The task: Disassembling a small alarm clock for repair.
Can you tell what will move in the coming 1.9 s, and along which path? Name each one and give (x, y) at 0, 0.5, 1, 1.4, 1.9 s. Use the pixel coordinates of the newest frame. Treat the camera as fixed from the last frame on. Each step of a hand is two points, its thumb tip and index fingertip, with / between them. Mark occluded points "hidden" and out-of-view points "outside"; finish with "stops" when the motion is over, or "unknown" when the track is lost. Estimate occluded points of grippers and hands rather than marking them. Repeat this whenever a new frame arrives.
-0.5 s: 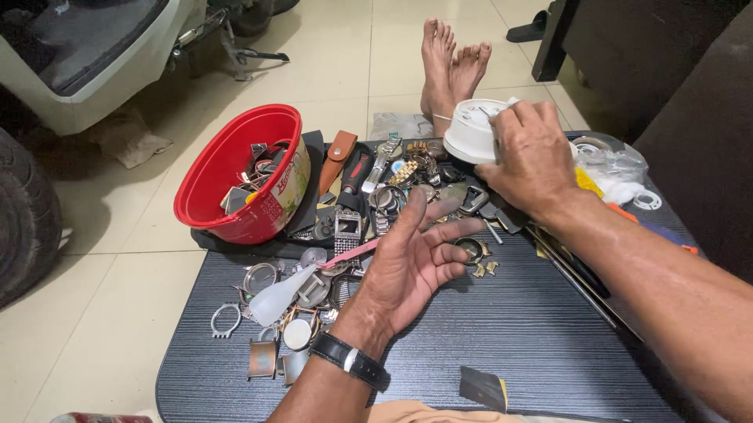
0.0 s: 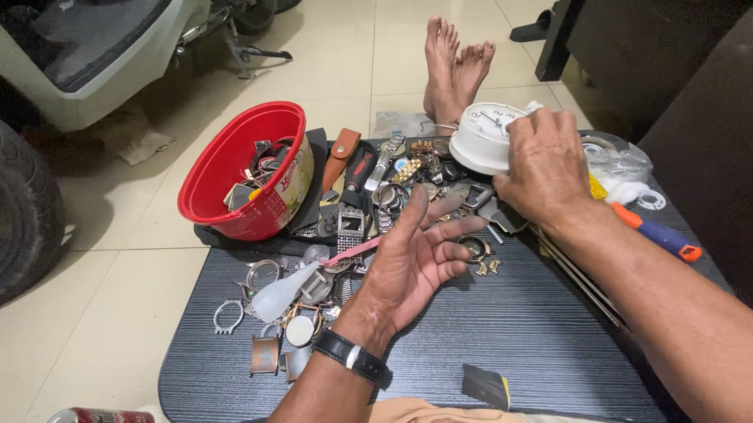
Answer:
left hand: (411, 192)/(461, 201) (412, 192)/(460, 202) (419, 196)/(464, 206) (431, 148)/(430, 132) (442, 152)/(426, 145)
right hand: (508, 174)/(516, 132) (533, 164)/(528, 145) (499, 193)/(529, 143) (508, 221)/(513, 219) (500, 224)/(504, 217)

